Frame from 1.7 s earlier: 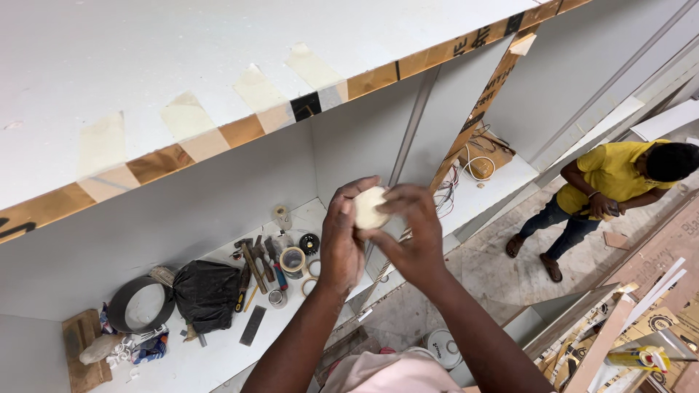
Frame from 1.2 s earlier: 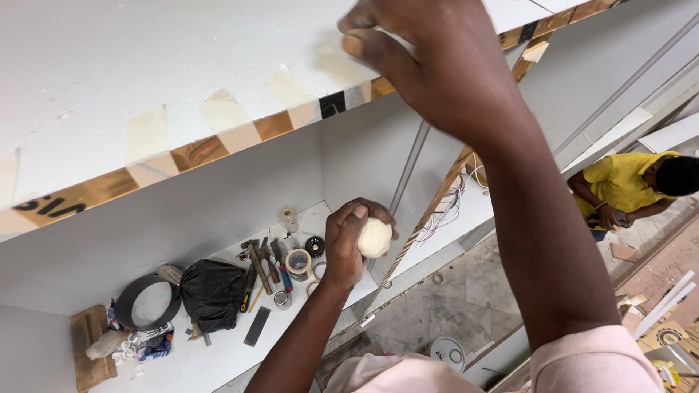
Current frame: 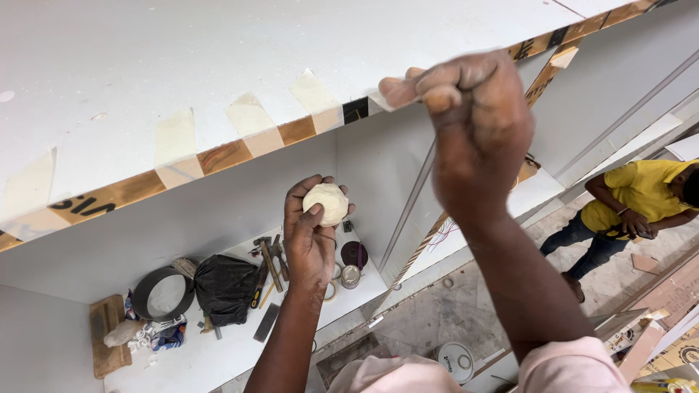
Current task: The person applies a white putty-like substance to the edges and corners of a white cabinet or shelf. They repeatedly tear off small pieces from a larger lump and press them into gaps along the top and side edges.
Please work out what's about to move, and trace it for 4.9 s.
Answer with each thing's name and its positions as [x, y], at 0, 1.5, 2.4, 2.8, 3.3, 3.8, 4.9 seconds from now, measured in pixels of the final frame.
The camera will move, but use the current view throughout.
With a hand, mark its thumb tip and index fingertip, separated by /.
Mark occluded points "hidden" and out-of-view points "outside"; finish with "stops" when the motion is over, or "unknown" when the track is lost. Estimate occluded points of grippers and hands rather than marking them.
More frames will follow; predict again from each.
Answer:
cream ball of masking tape: [325, 204] [358, 198] [378, 205] [400, 222] [393, 219] [378, 219] [347, 231]
masking tape strip: [384, 100] [388, 204] [401, 214] [421, 243] hidden hidden hidden
masking tape strip: [317, 100] [317, 100] [317, 100] [317, 100] [317, 100] [317, 100] [357, 86]
left hand: [320, 208]/[316, 180] [345, 230]/[344, 176] [366, 213]/[364, 187] [373, 220]/[387, 190] [359, 211]/[390, 193] [345, 215]/[375, 193] [317, 215]/[343, 202]
right hand: [436, 92]/[420, 92] [412, 212]/[410, 192] [425, 213]/[427, 212] [420, 213]/[415, 210] [424, 230]/[416, 211] [383, 248]/[399, 203] [368, 41]/[381, 50]

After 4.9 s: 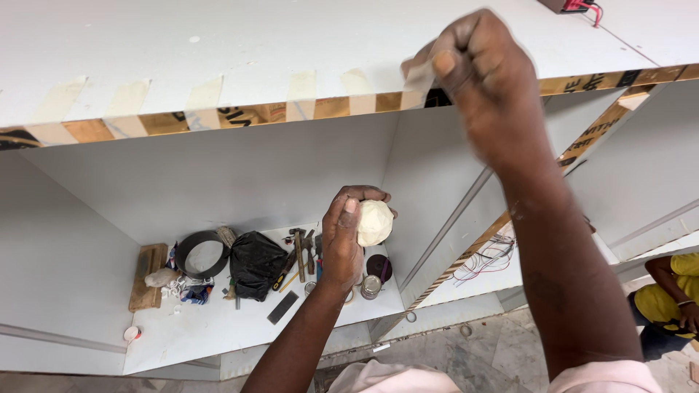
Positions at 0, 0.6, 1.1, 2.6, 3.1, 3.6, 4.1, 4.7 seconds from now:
cream ball of masking tape: [374, 223] [347, 214] [333, 202] [368, 233] [372, 245] [359, 259] stops
masking tape strip: [416, 85] [383, 134] [381, 170] hidden [456, 248] [451, 245] [466, 212] [460, 214]
left hand: [351, 201]/[377, 197] [325, 199]/[339, 184] [290, 204]/[327, 176] [365, 240]/[361, 219] [379, 256]/[360, 230] [372, 269]/[354, 233] [367, 255]/[360, 232] [345, 251]/[345, 221]
right hand: [434, 52]/[444, 62] [387, 150]/[395, 161] [397, 170]/[405, 165] [446, 228]/[490, 231] [456, 229]/[470, 228] [451, 228]/[463, 224] [442, 202]/[450, 192] [362, 239]/[357, 236]

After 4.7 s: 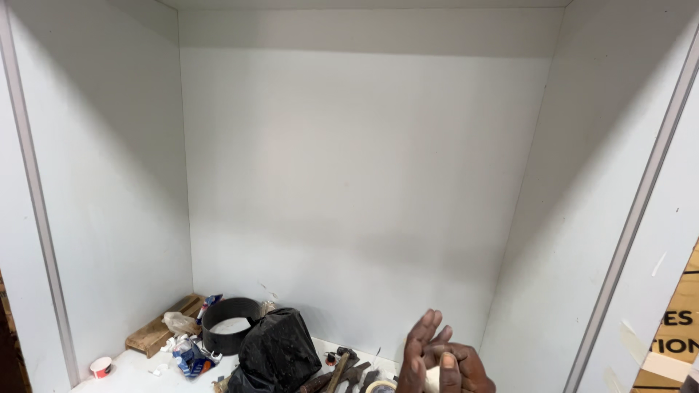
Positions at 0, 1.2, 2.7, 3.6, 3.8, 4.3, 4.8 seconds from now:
cream ball of masking tape: [434, 380] [401, 342] outside outside outside outside outside
masking tape strip: [482, 28] [482, 28] [482, 28] outside outside outside outside
left hand: [415, 345]/[427, 313] [396, 301]/[413, 275] outside outside outside outside outside
right hand: [443, 356]/[435, 354] [403, 328]/[423, 281] outside outside outside outside outside

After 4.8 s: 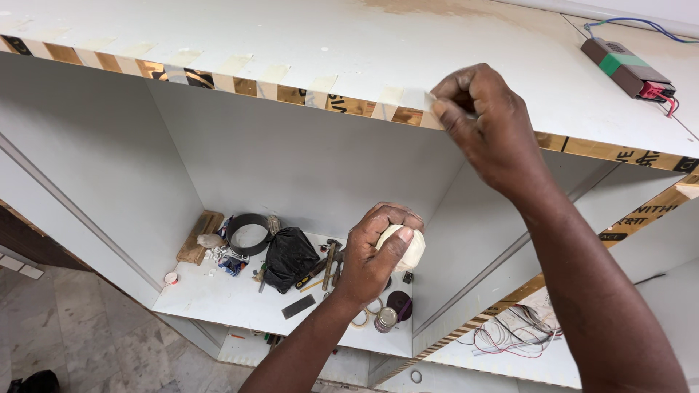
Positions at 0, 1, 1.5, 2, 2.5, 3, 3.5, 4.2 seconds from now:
cream ball of masking tape: [402, 248] [360, 235] [345, 213] [359, 209] [370, 219] [372, 241] [369, 241] [369, 233]
masking tape strip: [433, 112] [441, 127] [393, 207] [386, 208] hidden hidden hidden hidden
masking tape strip: [387, 104] [387, 104] [387, 104] [387, 104] [387, 104] [387, 104] [387, 104] [406, 114]
left hand: [405, 233]/[417, 232] [344, 211]/[357, 212] [331, 203]/[336, 188] [340, 226]/[355, 185] [359, 226]/[366, 197] [393, 271]/[349, 207] [403, 264]/[369, 214] [395, 256]/[367, 204]
right hand: [437, 109]/[451, 98] [437, 128]/[442, 137] [403, 207]/[402, 199] [404, 217]/[398, 209] [403, 214]/[397, 201] [446, 116]/[447, 107] [418, 95]/[426, 98] [421, 93]/[431, 97]

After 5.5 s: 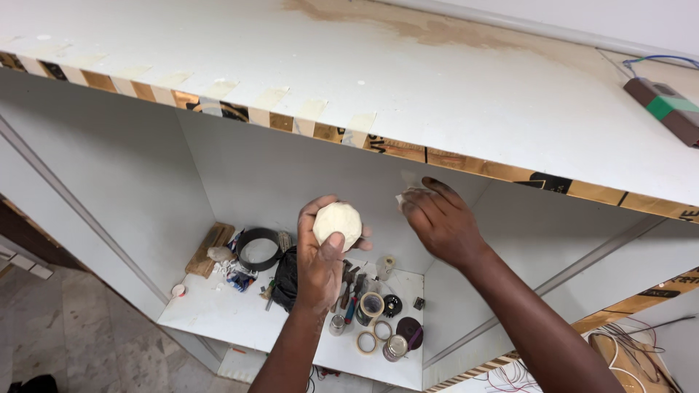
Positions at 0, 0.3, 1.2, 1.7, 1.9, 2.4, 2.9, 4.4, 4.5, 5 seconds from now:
cream ball of masking tape: [337, 226] [346, 218] [364, 242] [397, 270] [396, 288] [354, 270] [354, 263] [319, 256] [305, 253] [295, 238]
masking tape strip: [405, 198] [411, 223] [392, 243] hidden hidden hidden hidden hidden hidden hidden
masking tape strip: [357, 130] [357, 130] [357, 130] [357, 130] [357, 130] [357, 130] [357, 130] [351, 175] [354, 185] [343, 235]
left hand: [335, 236]/[334, 201] [337, 228]/[338, 194] [361, 251]/[364, 231] [398, 290]/[401, 244] [410, 324]/[409, 260] [385, 300]/[352, 236] [387, 291]/[358, 234] [346, 273]/[309, 229] [328, 267]/[295, 225] [307, 258]/[290, 210]
right hand: [413, 212]/[412, 207] [431, 222]/[430, 218] [414, 236]/[417, 233] [417, 242]/[402, 228] [409, 245]/[394, 222] [412, 96]/[421, 98] [402, 112]/[416, 112] [365, 170]/[381, 176] [367, 180]/[375, 180] [374, 223]/[368, 223]

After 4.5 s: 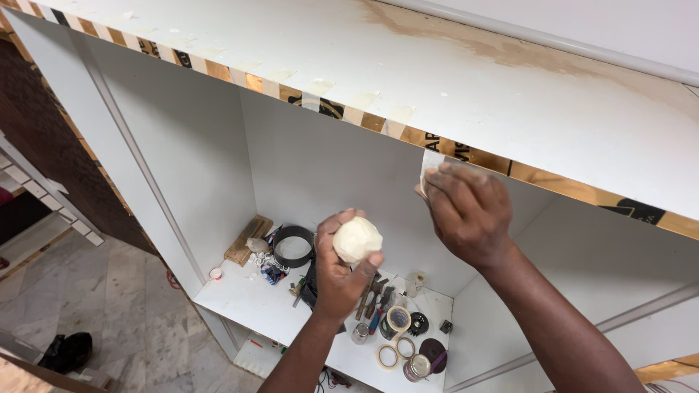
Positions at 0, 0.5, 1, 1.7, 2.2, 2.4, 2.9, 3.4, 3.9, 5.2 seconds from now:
cream ball of masking tape: [357, 240] [351, 224] [356, 231] [367, 241] [381, 270] [378, 277] [375, 271] [361, 255] [339, 240] [337, 225]
masking tape strip: [430, 171] [405, 222] [380, 223] hidden hidden hidden hidden hidden hidden hidden
masking tape strip: [396, 121] [396, 121] [396, 121] [396, 121] [396, 121] [396, 121] [396, 121] [408, 118] [387, 149] [345, 216]
left hand: [378, 255]/[350, 214] [360, 243]/[347, 199] [358, 247]/[361, 216] [350, 251]/[370, 234] [380, 299]/[378, 242] [393, 326]/[368, 258] [405, 318]/[364, 229] [397, 277]/[359, 227] [367, 260]/[330, 215] [330, 225]/[334, 210]
right hand: [426, 179]/[433, 180] [423, 223]/[416, 223] [393, 222]/[385, 226] [389, 226]/[386, 207] [386, 202]/[375, 186] [419, 148]/[421, 143] [419, 104]/[427, 105] [418, 86]/[424, 90] [378, 162]/[389, 169] [370, 213]/[378, 211]

